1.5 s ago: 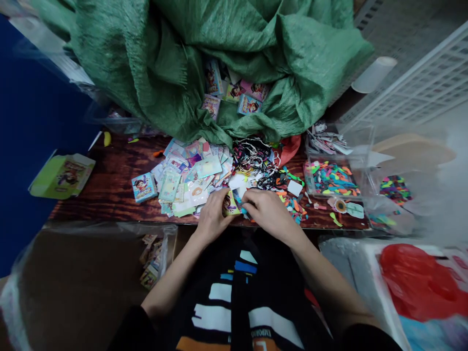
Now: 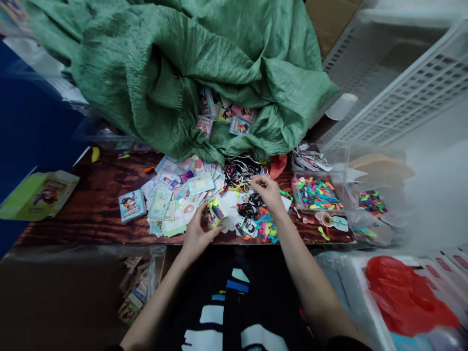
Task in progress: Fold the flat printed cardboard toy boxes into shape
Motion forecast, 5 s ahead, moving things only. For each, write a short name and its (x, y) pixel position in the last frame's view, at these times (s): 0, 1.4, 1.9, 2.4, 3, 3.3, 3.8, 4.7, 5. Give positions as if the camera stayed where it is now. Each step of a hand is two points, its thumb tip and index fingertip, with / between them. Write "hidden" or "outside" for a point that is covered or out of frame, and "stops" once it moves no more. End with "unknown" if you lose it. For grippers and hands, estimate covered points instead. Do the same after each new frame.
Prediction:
green cartoon toy box: (214, 214) (221, 219) (225, 215) (221, 213) (219, 215) (224, 218) (221, 218) (236, 224) (241, 238)
left hand: (221, 225)/(210, 202) (227, 230)/(218, 206) (228, 226)/(222, 204) (226, 226)/(218, 204) (226, 225)/(216, 202) (229, 227)/(218, 203) (225, 225)/(219, 204) (231, 227)/(224, 206) (238, 239)/(236, 221)
right hand: (250, 184)/(252, 186) (254, 190)/(257, 191) (234, 211)/(231, 214) (220, 198)/(215, 196) (243, 212)/(237, 214) (237, 235)/(232, 234) (225, 223)/(219, 208) (248, 219)/(248, 208) (252, 222)/(251, 228)

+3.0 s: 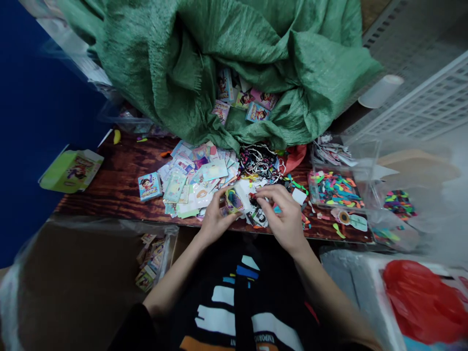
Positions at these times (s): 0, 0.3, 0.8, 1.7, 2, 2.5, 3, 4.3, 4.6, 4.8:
green cartoon toy box: (233, 201) (238, 204) (234, 204) (250, 211) (253, 225) (251, 215) (246, 219) (146, 183) stops
left hand: (239, 211)/(230, 188) (242, 213)/(232, 189) (238, 211)/(233, 190) (245, 213)/(239, 192) (251, 225)/(249, 208) (250, 215)/(243, 195) (241, 220)/(241, 198) (138, 180)/(129, 171) (185, 183)/(182, 170) (192, 182)/(189, 171)
right hand: (260, 198)/(253, 199) (252, 220)/(248, 218) (239, 208)/(234, 193) (264, 206)/(264, 195) (267, 210)/(265, 215) (262, 204)/(260, 207) (250, 204)/(255, 208) (246, 209)/(241, 207) (247, 201)/(240, 200) (257, 183)/(249, 183)

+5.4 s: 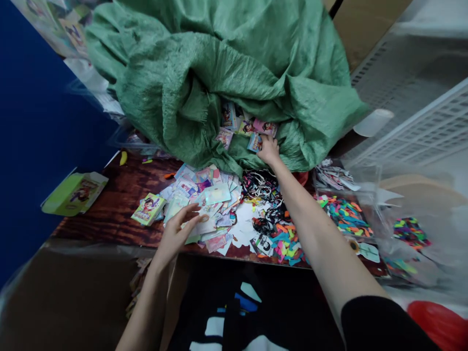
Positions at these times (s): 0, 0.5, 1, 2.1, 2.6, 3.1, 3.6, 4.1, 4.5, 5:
green woven sack: (227, 78) (227, 78) (237, 56) (235, 47) (238, 57) (241, 68) (245, 72) (237, 53) (240, 64) (233, 99)
light blue cartoon toy box: (256, 143) (253, 164) stops
left hand: (201, 216)/(201, 206) (217, 208)/(218, 199) (236, 137)/(240, 124) (228, 62)/(235, 64) unknown
right hand: (257, 153)/(259, 137) (254, 172)/(254, 154) (267, 116)/(274, 100) unknown

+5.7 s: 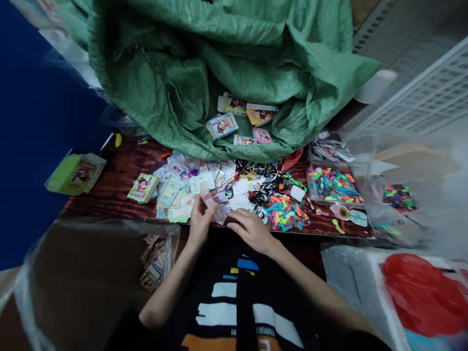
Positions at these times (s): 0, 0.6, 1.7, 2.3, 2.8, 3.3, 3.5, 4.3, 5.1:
pink cartoon toy box: (210, 199) (193, 207) (217, 215) (220, 209) (219, 211) stops
small black-and-white sticker: hidden hidden (243, 193) (235, 203) (232, 207) (245, 199) (242, 200) (239, 202) (238, 202)
left hand: (216, 201)/(213, 193) (195, 199)/(194, 195) (213, 216)/(223, 208) (222, 212)/(228, 208) (221, 214)/(227, 208) (217, 212)/(223, 201) (214, 215)/(227, 205) (209, 216)/(226, 201) (211, 218)/(225, 207)
right hand: (230, 219)/(224, 213) (255, 203)/(251, 207) (247, 193)/(248, 191) (238, 209)/(232, 195) (236, 209)/(231, 200) (239, 204)/(237, 194) (237, 206)/(236, 196) (235, 208)/(232, 196) (233, 208)/(230, 197)

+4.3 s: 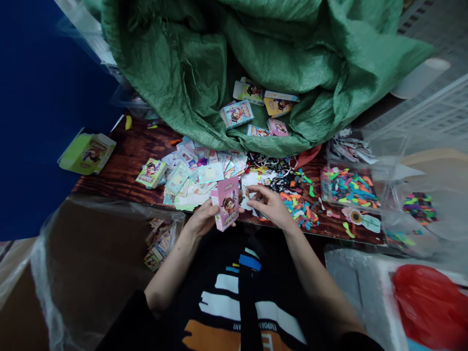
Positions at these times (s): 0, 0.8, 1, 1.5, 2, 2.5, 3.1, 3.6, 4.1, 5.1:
pink cartoon toy box: (227, 203) (227, 204) (225, 201) (226, 196) (185, 187) (207, 193) (233, 192) (244, 190) (251, 186) (248, 196)
pale green card packet: (211, 173) (211, 173) (211, 173) (211, 173) (207, 173) (230, 181) (267, 178) (262, 187) hidden hidden
small black-and-white sticker: (250, 196) (249, 196) (251, 190) (242, 188) hidden hidden hidden hidden hidden hidden
left hand: (220, 208)/(237, 194) (222, 210)/(235, 200) (221, 205)/(234, 197) (220, 202)/(234, 194) (179, 189)/(192, 179) (202, 197)/(216, 187) (240, 205)/(234, 180) (248, 202)/(246, 176) (253, 195)/(250, 172) (252, 209)/(244, 183)
right hand: (246, 201)/(243, 190) (244, 202)/(241, 190) (246, 195)/(244, 183) (237, 193)/(233, 184) (213, 175)/(210, 162) (226, 176)/(227, 177) (274, 175)/(274, 175) (262, 184)/(265, 180) (270, 185)/(263, 184) (302, 191)/(303, 195)

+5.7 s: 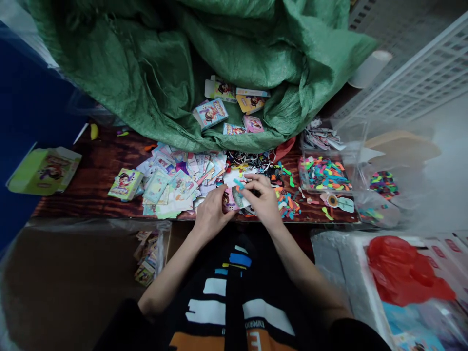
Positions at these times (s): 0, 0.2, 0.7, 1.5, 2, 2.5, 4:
pink cartoon toy box: (231, 198) (229, 197) (226, 194) (214, 196) (216, 195) (221, 195) (222, 112)
left hand: (233, 208)/(228, 187) (228, 207)/(226, 186) (226, 204)/(221, 183) (223, 205)/(211, 185) (224, 204)/(213, 184) (227, 204)/(217, 183) (229, 112)/(225, 111)
right hand: (241, 191)/(241, 195) (238, 198)/(230, 200) (263, 175)/(256, 177) (303, 150)/(307, 157) (268, 169)/(266, 167) (265, 165)/(260, 165) (268, 162)/(265, 159)

